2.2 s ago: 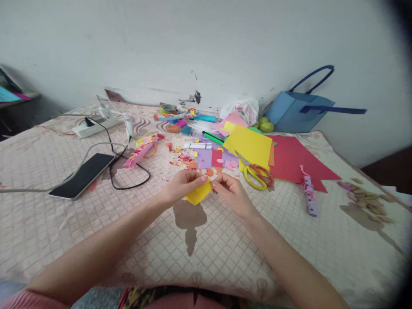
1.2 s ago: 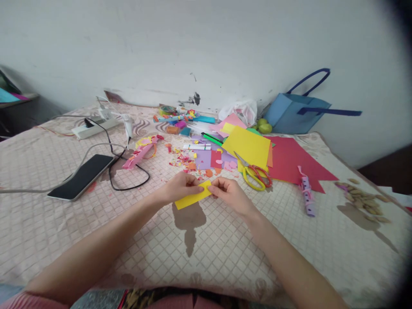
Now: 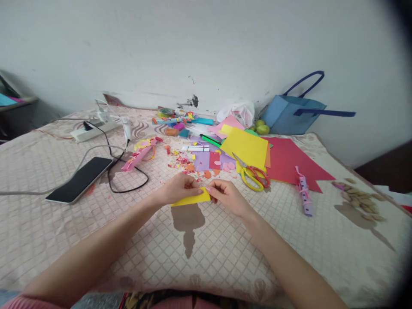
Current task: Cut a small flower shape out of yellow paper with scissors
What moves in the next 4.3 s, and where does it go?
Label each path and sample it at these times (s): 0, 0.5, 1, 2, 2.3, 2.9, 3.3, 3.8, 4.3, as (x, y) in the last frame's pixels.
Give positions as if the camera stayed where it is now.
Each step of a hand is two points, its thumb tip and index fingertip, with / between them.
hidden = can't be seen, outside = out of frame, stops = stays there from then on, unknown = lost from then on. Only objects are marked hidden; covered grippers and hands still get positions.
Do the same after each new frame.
red and yellow scissors: (249, 173) (249, 173) (249, 168) (193, 199) (193, 198) (197, 193) stops
yellow paper strip: (192, 198) (190, 190) (187, 182) (176, 168) (178, 169) (177, 173) stops
left hand: (204, 193)/(197, 196) (202, 182)/(194, 187) (196, 172)/(193, 177) (181, 160)/(184, 163) (183, 161)/(184, 165) (186, 165)/(183, 170) stops
right hand: (206, 188)/(210, 195) (231, 175)/(235, 174) (249, 172)/(255, 174) (222, 191)/(200, 220) (223, 190)/(201, 217) (227, 186)/(207, 212) (228, 185)/(210, 212) (227, 187)/(210, 212) (225, 188)/(208, 215)

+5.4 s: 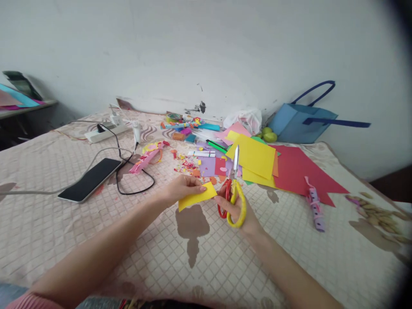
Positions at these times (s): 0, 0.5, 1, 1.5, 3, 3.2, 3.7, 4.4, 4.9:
red and yellow scissors: (232, 191) (238, 186) (247, 181) (244, 181) (262, 182) stops
yellow paper strip: (195, 197) (194, 187) (204, 176) (211, 167) stops
small yellow paper piece: hidden (215, 190) (226, 183) (221, 185) (196, 173) (190, 169) (183, 162) (202, 185) (204, 192)
left hand: (208, 189)/(205, 194) (204, 180)/(204, 185) unknown
right hand: (215, 197)/(221, 195) (220, 192)/(227, 191) (231, 185)/(237, 184) (228, 185)/(233, 187) (255, 224)/(249, 220) (214, 194)/(213, 192) (205, 176)/(202, 176) (207, 184)/(210, 188) (208, 192)/(216, 193)

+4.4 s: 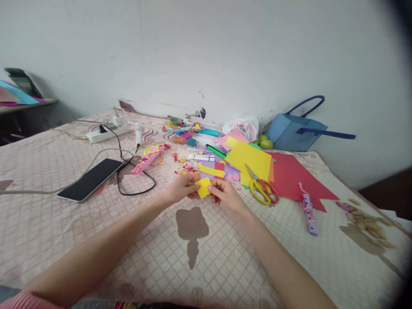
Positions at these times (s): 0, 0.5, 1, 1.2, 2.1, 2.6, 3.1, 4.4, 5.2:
left hand: (204, 187)/(200, 187) (204, 186)/(198, 188) (203, 184)/(198, 185) (200, 181)/(203, 176) (207, 186)/(204, 187) (207, 186)/(201, 186) (207, 186)/(199, 186) (208, 188)/(202, 181) (209, 189)/(204, 183)

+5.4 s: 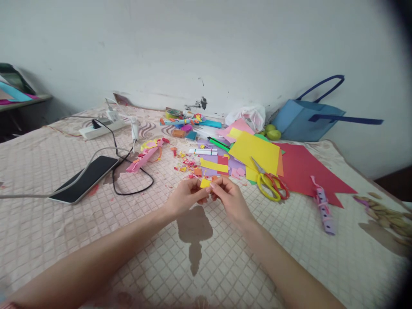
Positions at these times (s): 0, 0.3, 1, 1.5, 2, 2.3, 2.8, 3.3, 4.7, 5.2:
small yellow paper piece: (205, 184) (206, 185) (205, 186) (208, 183) (207, 183) (207, 188) (207, 185) (205, 187) (225, 190) (224, 189)
left hand: (213, 190)/(208, 193) (213, 189)/(208, 194) (214, 195)/(210, 197) (207, 183)/(203, 188) (209, 185)/(203, 191) (209, 185)/(203, 191) (209, 189)/(202, 193) (210, 194)/(201, 198) (209, 199)/(200, 204) (202, 198)/(200, 197)
right hand: (211, 184)/(212, 190) (212, 183)/(213, 190) (211, 185)/(215, 194) (213, 183)/(215, 190) (212, 183)/(215, 191) (212, 183)/(213, 192) (209, 187)/(214, 195) (209, 185)/(213, 194) (229, 184)/(232, 184) (228, 191)/(231, 188)

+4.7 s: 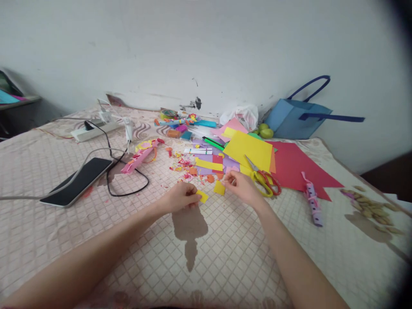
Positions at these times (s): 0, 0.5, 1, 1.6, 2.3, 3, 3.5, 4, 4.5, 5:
small yellow paper piece: (220, 188) (219, 187) (219, 186) (202, 182) (204, 177) (203, 180) (202, 181) stops
left hand: (204, 197)/(195, 202) (197, 197)/(195, 196) (197, 186)/(196, 183) (201, 181)/(196, 186) (202, 186)/(200, 182) (203, 185)/(197, 187) (203, 185)/(196, 185) (203, 185)/(197, 179) stops
right hand: (223, 182)/(226, 182) (222, 189)/(225, 186) (221, 186)/(225, 184) (211, 186)/(206, 181) (209, 184)/(209, 183) (206, 184)/(209, 187) (206, 184)/(211, 180) (206, 184)/(209, 181) (206, 184)/(209, 182) (207, 182)/(205, 185)

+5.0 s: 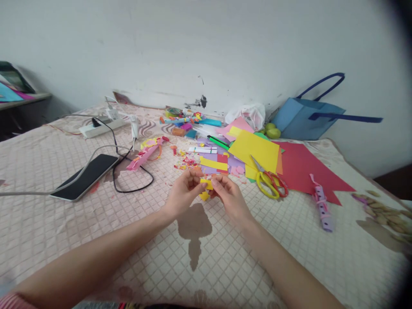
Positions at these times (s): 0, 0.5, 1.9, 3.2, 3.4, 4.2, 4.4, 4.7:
left hand: (208, 184)/(203, 178) (212, 186)/(208, 190) (209, 185)/(204, 190) (208, 188)/(201, 193) (209, 188)/(202, 193) (210, 191)/(205, 194) (210, 193)/(202, 197) (207, 185)/(204, 191)

